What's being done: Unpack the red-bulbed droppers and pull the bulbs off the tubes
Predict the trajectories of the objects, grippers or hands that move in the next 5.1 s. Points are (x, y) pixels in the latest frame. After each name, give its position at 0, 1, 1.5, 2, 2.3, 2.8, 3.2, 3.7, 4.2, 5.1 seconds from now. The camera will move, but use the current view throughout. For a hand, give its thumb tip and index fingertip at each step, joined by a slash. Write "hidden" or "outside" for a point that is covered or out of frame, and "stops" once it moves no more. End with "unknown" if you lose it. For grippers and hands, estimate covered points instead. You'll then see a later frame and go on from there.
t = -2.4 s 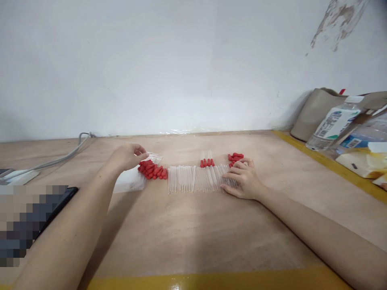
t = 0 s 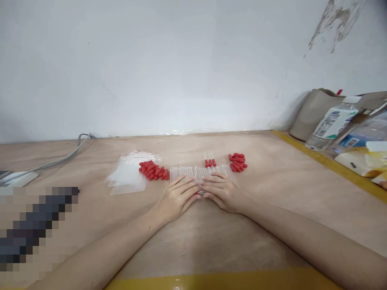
red rubber bulb: (197, 193) (195, 202) (153, 149) (149, 164) hidden hidden hidden hidden hidden hidden
clear dropper tube: (202, 193) (205, 202) hidden hidden hidden hidden hidden hidden hidden hidden
red-bulbed dropper: (206, 160) (206, 160) (206, 160) (206, 160) (206, 160) (206, 160) (206, 160) (198, 147) (196, 186) (201, 194)
left hand: (198, 196)/(201, 190) (196, 203)/(200, 201) (152, 155)/(157, 149) (155, 165)/(151, 162) (157, 169)/(156, 167) (159, 167)/(158, 161) (199, 162)/(195, 163) (201, 152)/(197, 156) (190, 191)/(190, 190) (199, 195)/(203, 192)
right hand: (205, 194)/(199, 189) (215, 203)/(205, 200) (216, 171)/(211, 169) (205, 188)/(205, 180) (203, 191)/(204, 179) (209, 186)/(209, 181) (219, 180)/(219, 181) (220, 178)/(219, 179) (211, 192)/(204, 178) (207, 196)/(201, 192)

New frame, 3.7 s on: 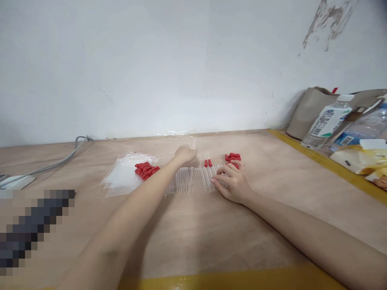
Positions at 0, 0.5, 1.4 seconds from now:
red-bulbed dropper: (193, 148) (190, 187) (194, 195)
left hand: (197, 152)/(193, 157) (185, 193)/(185, 191) (194, 196)/(197, 193)
right hand: (215, 179)/(214, 179) (205, 193)/(198, 179) (202, 196)/(196, 193)

